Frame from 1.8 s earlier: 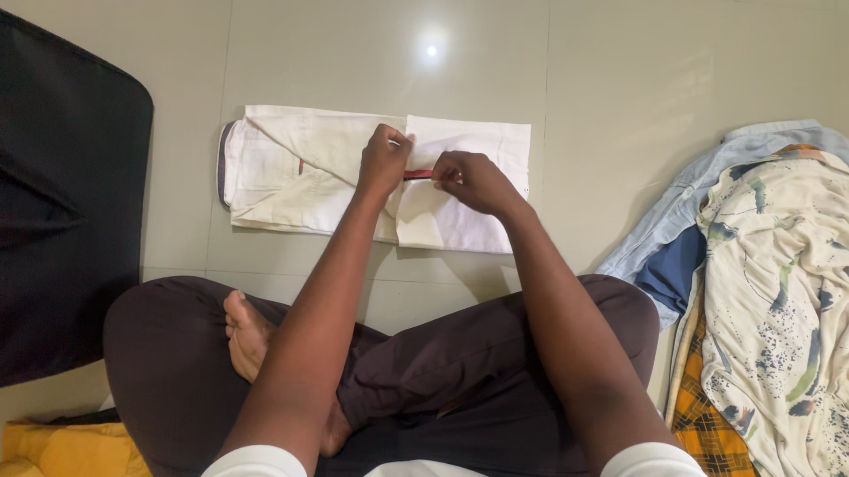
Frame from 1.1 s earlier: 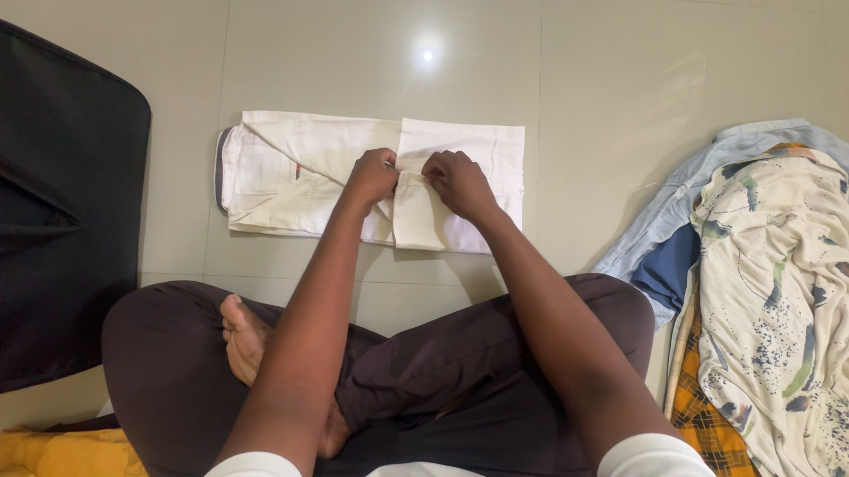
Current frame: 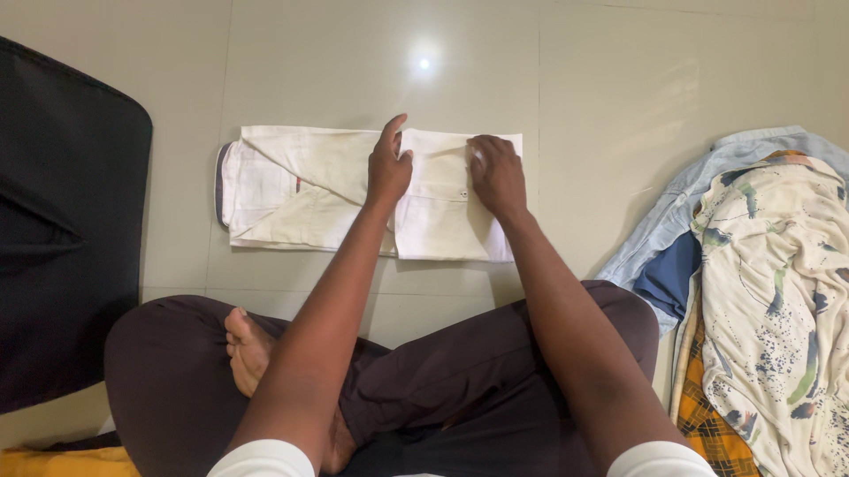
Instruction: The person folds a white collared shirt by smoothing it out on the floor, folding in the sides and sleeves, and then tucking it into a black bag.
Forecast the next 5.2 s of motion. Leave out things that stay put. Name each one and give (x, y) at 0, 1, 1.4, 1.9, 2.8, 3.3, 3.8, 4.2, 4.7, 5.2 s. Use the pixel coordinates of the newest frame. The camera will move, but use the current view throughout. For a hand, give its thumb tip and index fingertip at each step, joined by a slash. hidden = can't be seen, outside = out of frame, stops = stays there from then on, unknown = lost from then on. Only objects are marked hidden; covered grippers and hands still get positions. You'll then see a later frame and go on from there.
left hand: (408, 152)/(401, 114) (426, 183)/(389, 163) (441, 190)/(412, 198) (424, 197)/(419, 180) (427, 196)/(422, 177) (425, 208)/(407, 179) (411, 180)/(392, 161) (441, 203)/(420, 165) (428, 178)/(386, 165) (428, 184)/(412, 176)
right hand: (471, 162)/(469, 144) (465, 173)/(478, 142) (465, 174)/(477, 143) (474, 164)/(484, 139) (472, 168)/(499, 140) (469, 171)/(497, 142) (455, 177)/(475, 145) (454, 176)/(477, 145) (456, 169)/(473, 144) (464, 162)/(472, 144)

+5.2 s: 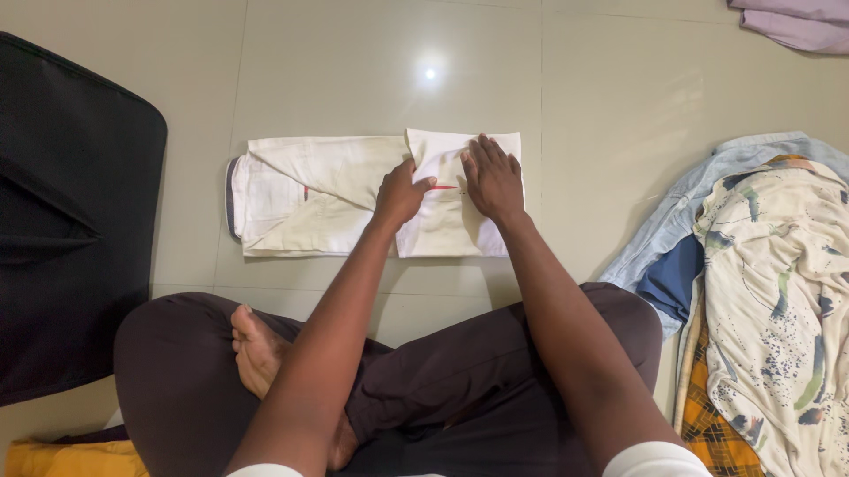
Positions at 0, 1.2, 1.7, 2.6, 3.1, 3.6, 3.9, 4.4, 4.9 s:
white collared shirt: (378, 195) (374, 200) (370, 199) (367, 199) (379, 186) (380, 179) (377, 178) (407, 181) (440, 186)
left hand: (433, 179)/(417, 173) (446, 177)/(435, 143) (448, 188)/(417, 143) (446, 190)/(421, 147) (438, 192)/(402, 150) (425, 175)/(397, 138) (427, 181)/(402, 143) (438, 177)/(416, 149) (404, 167)/(432, 167)
right hand: (468, 158)/(476, 142) (471, 165)/(474, 139) (460, 172)/(466, 143) (472, 189)/(489, 156) (497, 167)/(509, 145) (481, 172)/(486, 144) (496, 166)/(511, 146) (537, 162)/(540, 164) (486, 143)/(495, 139)

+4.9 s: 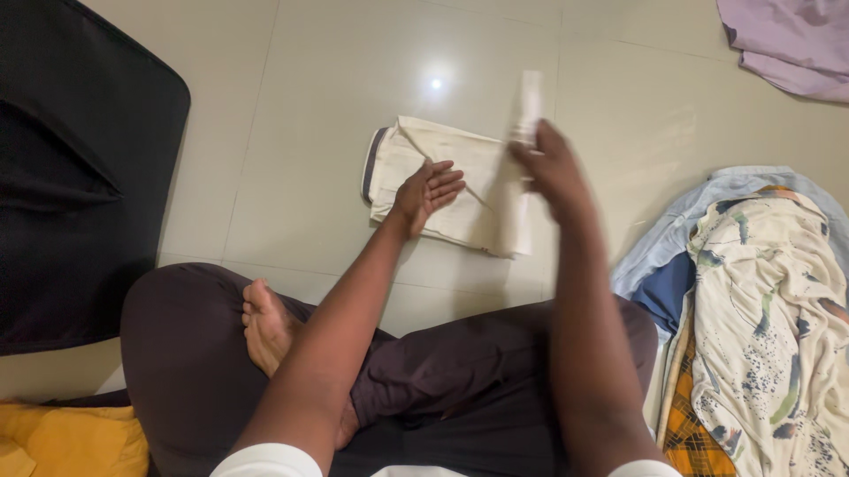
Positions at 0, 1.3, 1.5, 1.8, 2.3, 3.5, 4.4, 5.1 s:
left hand: (425, 160)/(450, 164) (399, 148)/(427, 141) (409, 159)/(413, 156) (405, 165)/(388, 148) (413, 169)/(397, 157) (412, 141)/(388, 137) (406, 212)/(387, 212) (398, 210)/(388, 214)
right hand: (514, 143)/(522, 141) (470, 166)/(479, 139) (471, 167)/(481, 142) (460, 171)/(467, 144) (489, 157)/(496, 160) (504, 164)/(517, 154) (495, 220)/(512, 212) (513, 222)/(512, 221)

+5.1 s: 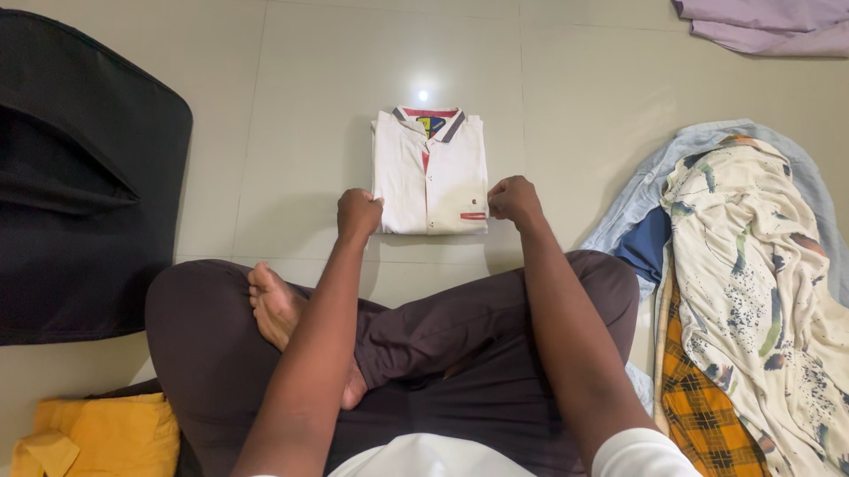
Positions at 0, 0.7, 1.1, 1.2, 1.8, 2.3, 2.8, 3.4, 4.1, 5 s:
left hand: (382, 201)/(374, 206) (381, 202)/(368, 202) (387, 157)/(371, 163) (385, 152)/(371, 158) (382, 171)/(364, 173) (378, 207)/(363, 204) (372, 224)/(359, 224) (362, 231)/(353, 223) (365, 197)/(352, 196) (398, 162)/(380, 137)
right hand: (493, 200)/(492, 200) (481, 202)/(486, 205) (478, 162)/(488, 162) (476, 160)/(486, 160) (470, 180)/(481, 181) (469, 201)/(474, 202) (474, 207)/(484, 212) (480, 228)/(487, 225) (474, 186)/(480, 190) (449, 153)/(463, 132)

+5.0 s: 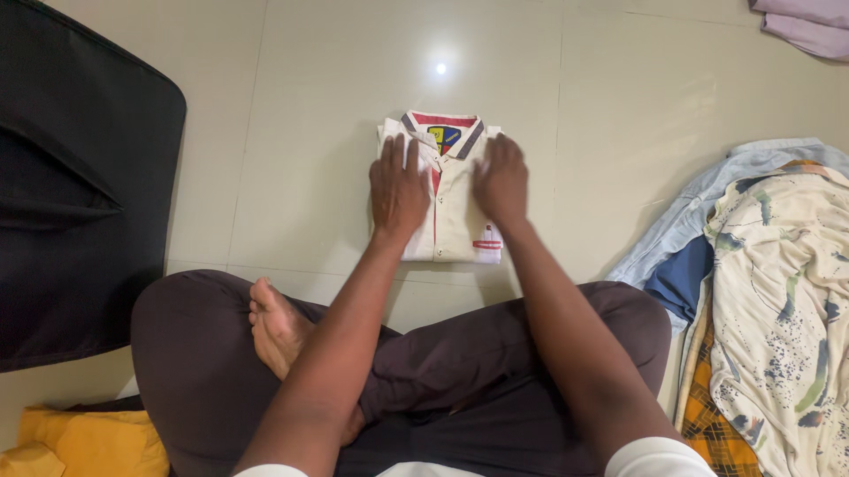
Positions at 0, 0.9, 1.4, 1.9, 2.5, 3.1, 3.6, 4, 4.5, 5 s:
white collared shirt: (442, 189) (444, 191) (450, 195) (456, 197) (468, 193) (479, 184) (482, 189) (483, 189) (483, 186) (508, 179)
black zippered bag: (82, 187) (82, 187) (82, 187) (82, 187) (82, 187) (82, 187) (82, 187) (128, 143) (175, 97) (320, 132)
left hand: (423, 169)/(406, 141) (436, 199)/(410, 166) (419, 219)/(377, 198) (426, 227)/(381, 215) (447, 227)/(448, 203) (491, 254)/(487, 226) unknown
right hand: (477, 161)/(494, 140) (442, 197)/(463, 165) (512, 214)/(517, 206) (495, 200)/(518, 193) (500, 200)/(486, 179) (463, 202)/(473, 183) (467, 203)/(479, 185) (467, 203)/(479, 184) (471, 198)/(482, 186) (504, 182)/(519, 183)

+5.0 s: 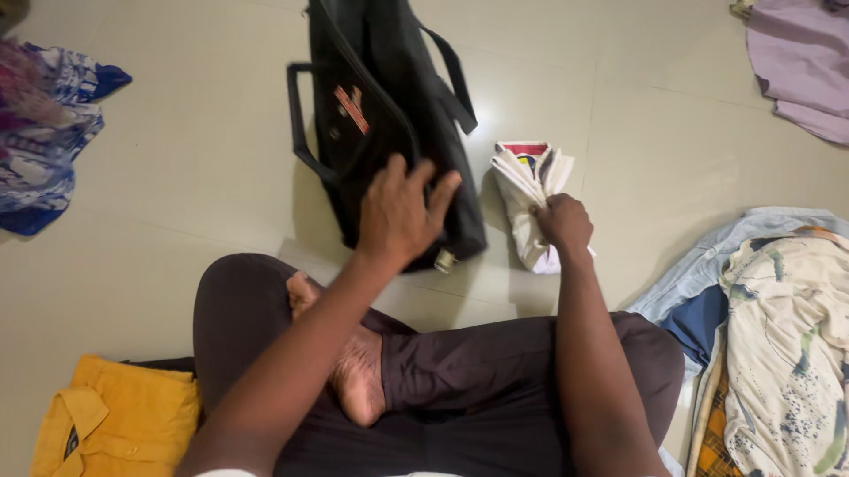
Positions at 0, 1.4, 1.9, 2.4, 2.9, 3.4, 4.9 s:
white collared shirt: (536, 205) (426, 138) (420, 112) (439, 117) (417, 115) (417, 115) hidden
black zippered bag: (389, 133) (409, 136) (405, 137) (401, 137) (407, 138) (418, 140) hidden
left hand: (446, 172)/(419, 170) (371, 142)/(340, 78) (373, 144)/(341, 79) (377, 146)/(344, 80) (367, 132)/(362, 93) (344, 134)/(353, 97) unknown
right hand: (532, 208)/(546, 211) (434, 152)/(454, 147) (415, 100)/(427, 100) (402, 153)/(404, 107) (475, 163)/(485, 145) (509, 173)/(525, 144) (507, 192)/(508, 199)

